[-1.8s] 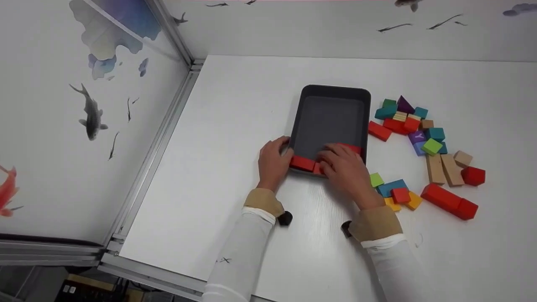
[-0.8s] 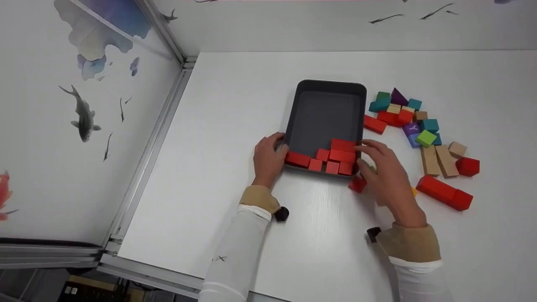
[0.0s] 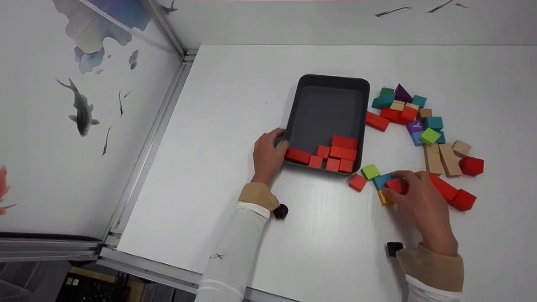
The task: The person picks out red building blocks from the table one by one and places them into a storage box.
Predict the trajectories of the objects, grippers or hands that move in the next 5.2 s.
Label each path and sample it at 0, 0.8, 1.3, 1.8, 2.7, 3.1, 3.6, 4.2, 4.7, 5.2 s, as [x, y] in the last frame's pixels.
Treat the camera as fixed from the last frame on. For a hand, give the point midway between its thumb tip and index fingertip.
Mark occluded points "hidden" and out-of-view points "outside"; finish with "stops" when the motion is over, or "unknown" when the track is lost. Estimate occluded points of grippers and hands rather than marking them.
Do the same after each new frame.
small red cube: [396, 185] [397, 177] [376, 164] [350, 163] [322, 139] [323, 142] [323, 143] [321, 141] stops
right hand: [391, 187] [391, 175] [379, 164] [356, 158] [325, 140] [325, 141] [327, 143] [323, 144] [320, 149] [321, 151]

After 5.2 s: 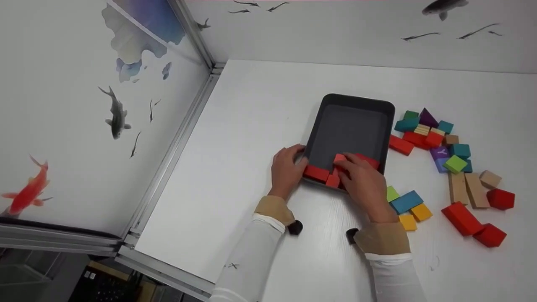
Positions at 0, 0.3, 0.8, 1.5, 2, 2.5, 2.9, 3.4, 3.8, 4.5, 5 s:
small red cube: [374, 206] [374, 206] [374, 206] [374, 206] [374, 206] [374, 207] [375, 206] [378, 197] [379, 194] [392, 168] [383, 161]
right hand: [340, 170] [340, 169] [341, 169] [342, 170] [377, 169] [377, 199] [376, 200] [382, 190] [377, 193] [390, 168] [385, 156]

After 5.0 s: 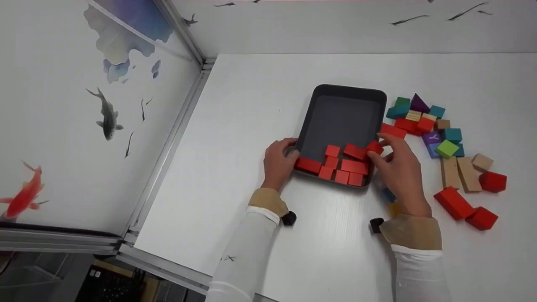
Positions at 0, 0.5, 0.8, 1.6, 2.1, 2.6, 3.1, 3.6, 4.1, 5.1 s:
small red cube: [374, 149] [372, 150] [373, 152] [370, 152] [362, 153] [364, 155] [361, 153] [361, 154] [362, 155] [354, 152]
right hand: [376, 144] [369, 148] [369, 150] [366, 149] [362, 155] stops

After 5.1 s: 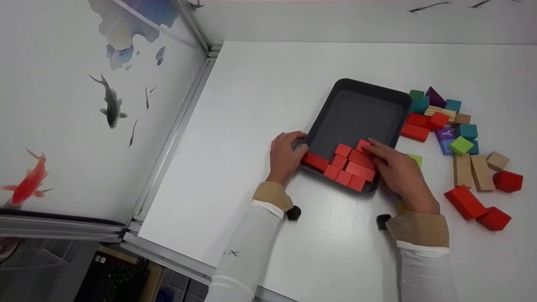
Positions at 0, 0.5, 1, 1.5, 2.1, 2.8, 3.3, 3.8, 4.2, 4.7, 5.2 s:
long red rectangular block: [465, 203] [465, 203] [465, 203] [465, 203] [465, 203] [465, 203] [465, 203] [469, 197] [472, 193] [467, 187] [469, 187]
right hand: [371, 154] [368, 155] [375, 156] [384, 155] [415, 157] [439, 168] [457, 174] [453, 179] [479, 189] [474, 187] [473, 185]

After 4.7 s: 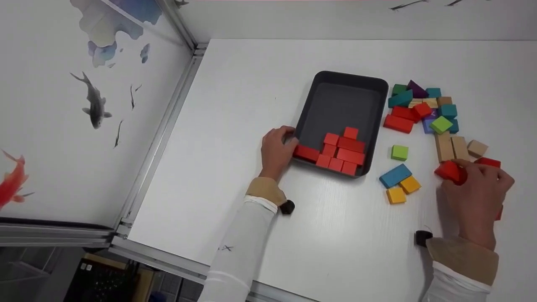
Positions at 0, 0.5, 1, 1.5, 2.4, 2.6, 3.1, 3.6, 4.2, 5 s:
long red rectangular block: [451, 172] [453, 172] [459, 164] [448, 162] [397, 155] [390, 154] [370, 159] [354, 156] [333, 153] [312, 135]
chunky red cube: [498, 213] [498, 213] hidden hidden hidden hidden hidden hidden [395, 175] [390, 174]
right hand: [456, 174] [455, 172] [465, 159] [457, 154] [415, 143] [410, 143] [388, 144] [374, 142] [356, 139] [329, 126]

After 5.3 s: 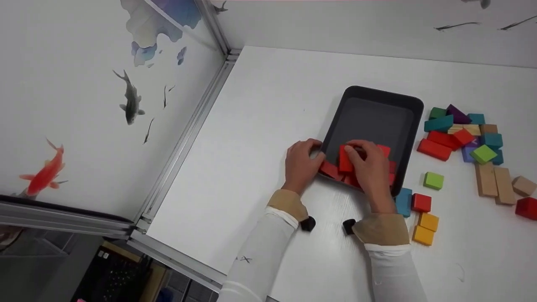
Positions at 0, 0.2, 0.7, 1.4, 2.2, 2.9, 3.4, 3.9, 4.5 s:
long red rectangular block: [347, 159] [347, 157] [344, 157] [344, 158] [338, 155] [336, 153] [350, 158] stops
right hand: [351, 146] [352, 147] [350, 149] [352, 152] [342, 156] [333, 164] [343, 164] stops

